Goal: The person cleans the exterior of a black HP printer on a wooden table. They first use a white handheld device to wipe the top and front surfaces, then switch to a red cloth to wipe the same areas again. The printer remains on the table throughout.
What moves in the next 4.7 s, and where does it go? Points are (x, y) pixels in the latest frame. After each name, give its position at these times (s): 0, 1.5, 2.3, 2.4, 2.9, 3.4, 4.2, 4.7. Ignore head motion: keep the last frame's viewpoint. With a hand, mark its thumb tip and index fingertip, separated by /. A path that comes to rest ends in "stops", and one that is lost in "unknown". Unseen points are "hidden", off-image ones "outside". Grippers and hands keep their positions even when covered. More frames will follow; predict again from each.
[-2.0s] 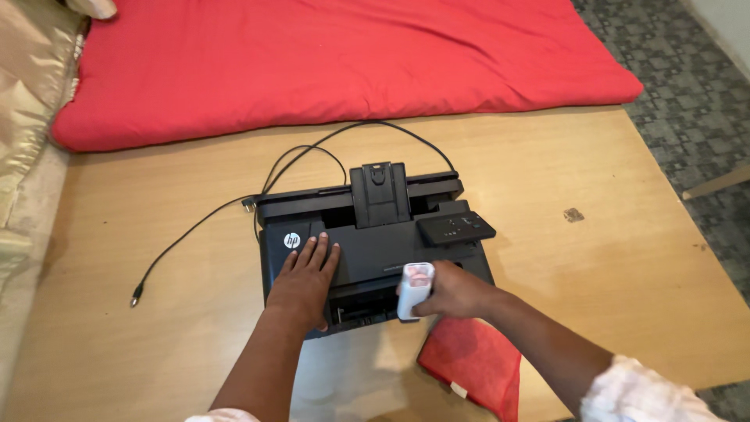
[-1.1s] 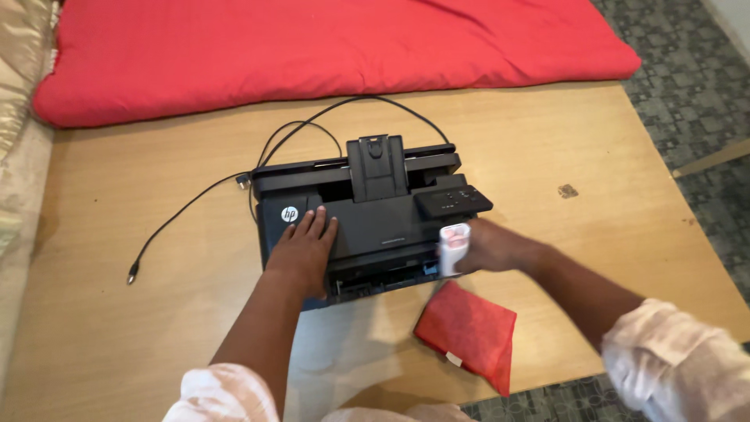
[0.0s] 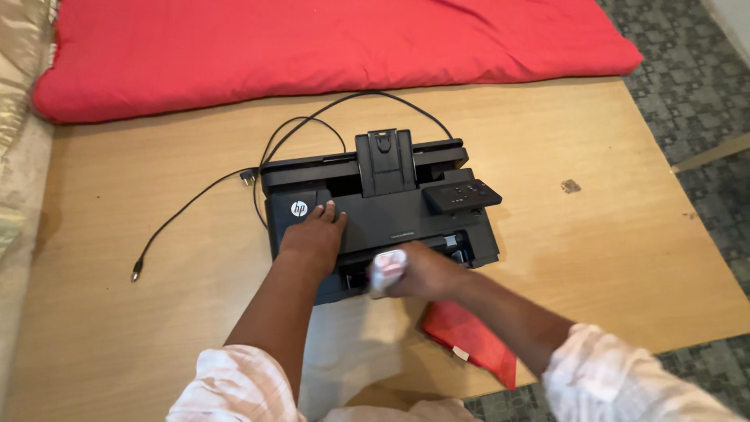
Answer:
white handheld cleaning brush: (387, 270) (338, 291) (319, 296) (341, 284) (352, 270) (455, 242) (414, 255) (387, 258)
left hand: (326, 242)/(344, 213) (300, 234)/(319, 213) (298, 232)/(318, 209) (298, 232)/(318, 210) (300, 235)/(313, 214) (294, 270)/(310, 214) (295, 287)/(308, 212) (298, 292)/(309, 215)
right hand: (384, 295)/(374, 278) (337, 308)/(318, 288) (324, 313)/(305, 294) (344, 302)/(326, 286) (355, 294)/(347, 279) (453, 262)/(444, 243) (421, 278)/(412, 260) (396, 282)/(392, 266)

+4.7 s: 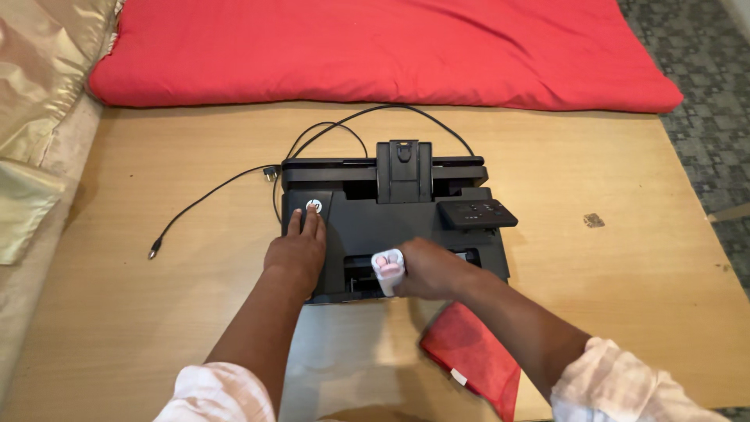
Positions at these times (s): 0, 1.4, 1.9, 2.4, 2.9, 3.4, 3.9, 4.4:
white handheld cleaning brush: (388, 270) (386, 266) (405, 266) (459, 263) (425, 269) (461, 252) (492, 254) (520, 236)
left hand: (296, 292)/(317, 218) (307, 275)/(323, 213) (302, 289)/(322, 214) (354, 283)/(356, 208) (347, 281)/(360, 221) (352, 287)/(359, 219) (352, 285)/(361, 224) (355, 274)/(358, 232)
right hand: (394, 294)/(392, 278) (395, 287)/(393, 276) (409, 292)/(406, 275) (468, 285)/(459, 270) (426, 294)/(421, 275) (463, 277)/(452, 257) (506, 277)/(498, 259) (513, 256)/(507, 237)

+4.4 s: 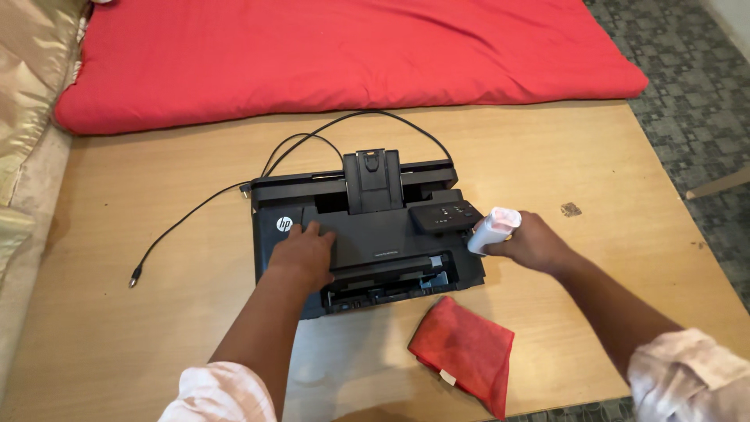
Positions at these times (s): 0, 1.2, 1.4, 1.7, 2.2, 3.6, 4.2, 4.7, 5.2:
white handheld cleaning brush: (492, 230) (458, 244) (497, 242) (470, 240) (482, 236) (423, 244) (432, 260) (452, 247) (449, 253)
left hand: (330, 283)/(330, 241) (329, 279)/(331, 237) (329, 280)/(332, 235) (329, 278)/(331, 240) (328, 276)/(331, 236) (323, 274)/(329, 236) stops
right hand: (487, 250)/(479, 232) (452, 260)/(442, 241) (485, 250)/(479, 234) (459, 255)/(452, 237) (472, 252)/(463, 234) (419, 263)/(407, 243) (435, 278)/(419, 253) (438, 263)/(432, 244) (435, 266)/(432, 246)

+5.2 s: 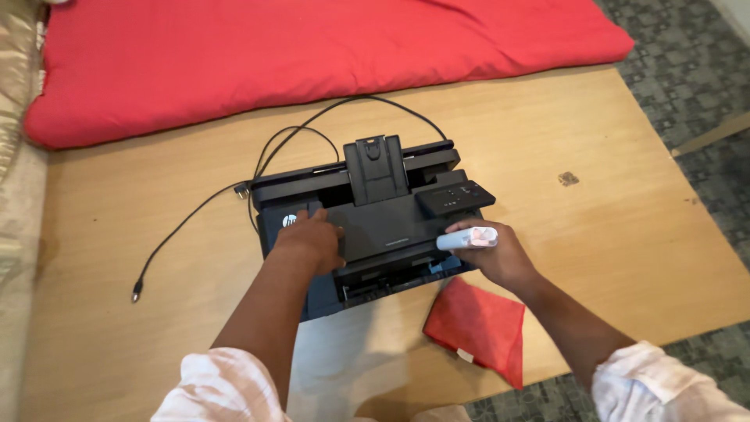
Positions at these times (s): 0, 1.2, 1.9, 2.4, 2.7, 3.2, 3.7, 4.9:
white handheld cleaning brush: (466, 239) (456, 221) (467, 226) (421, 227) (358, 255) (407, 197) (374, 177) (416, 136)
left hand: (338, 267)/(341, 236) (419, 247)/(419, 246) (335, 251)/(336, 212) (301, 287)/(322, 216) (302, 291)/(325, 217) (316, 289)/(309, 207) (306, 266)/(307, 203) (293, 220)/(296, 177)
right hand: (453, 254)/(448, 234) (443, 227)/(436, 215) (448, 231)/(456, 213) (401, 235)/(406, 217) (346, 271)/(346, 245) (397, 211)/(399, 189) (361, 196)/(360, 176) (400, 151)/(406, 134)

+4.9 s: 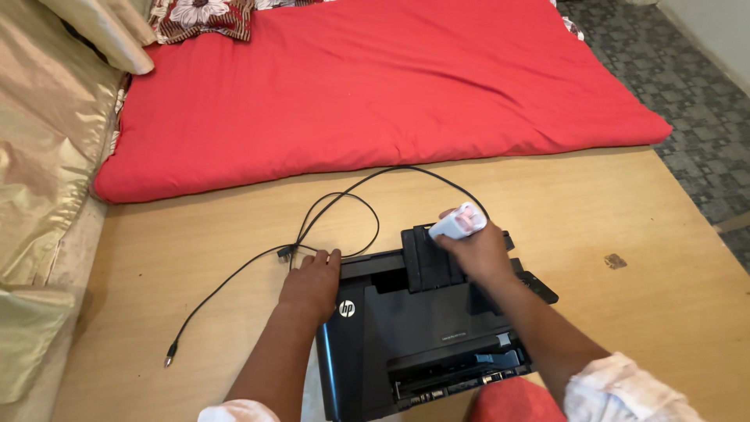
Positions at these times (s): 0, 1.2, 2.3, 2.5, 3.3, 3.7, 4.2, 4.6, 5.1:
white handheld cleaning brush: (457, 223) (440, 226) (474, 224) (478, 265) (451, 266) (448, 271) (445, 263) (415, 263) (458, 230)
right hand: (441, 238)/(446, 220) (424, 249)/(424, 230) (465, 247)/(456, 232) (470, 278)/(455, 266) (459, 295)/(459, 272) (442, 297)/(448, 275) (447, 291)/(429, 272) (416, 289)/(403, 270) (444, 251)/(438, 232)

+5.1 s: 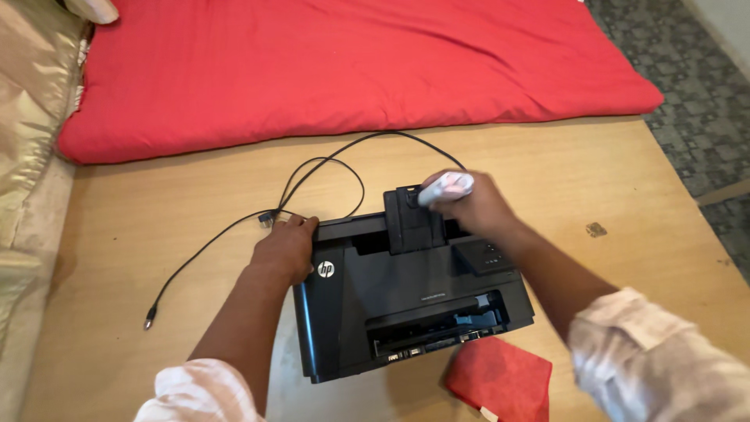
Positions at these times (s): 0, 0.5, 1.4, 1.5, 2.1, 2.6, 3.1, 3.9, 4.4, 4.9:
white handheld cleaning brush: (445, 189) (474, 208) (500, 218) (488, 221) (459, 222) (492, 227) (493, 223) (503, 226) (511, 203) (474, 214)
left hand: (308, 271)/(315, 218) (309, 270)/(315, 219) (304, 270)/(314, 220) (305, 271)/(313, 219) (304, 273)/(312, 223) (294, 267)/(304, 217) (296, 264)/(303, 215) (301, 268)/(302, 214) (298, 299)/(304, 216) (300, 298)/(306, 214)
right hand: (431, 210)/(425, 192) (474, 227)/(462, 212) (502, 246)/(486, 227) (493, 247)/(477, 229) (464, 252)/(447, 232) (496, 256)/(475, 235) (490, 250)/(479, 226) (501, 255)/(488, 230) (498, 224)/(497, 205) (463, 233)/(459, 213)

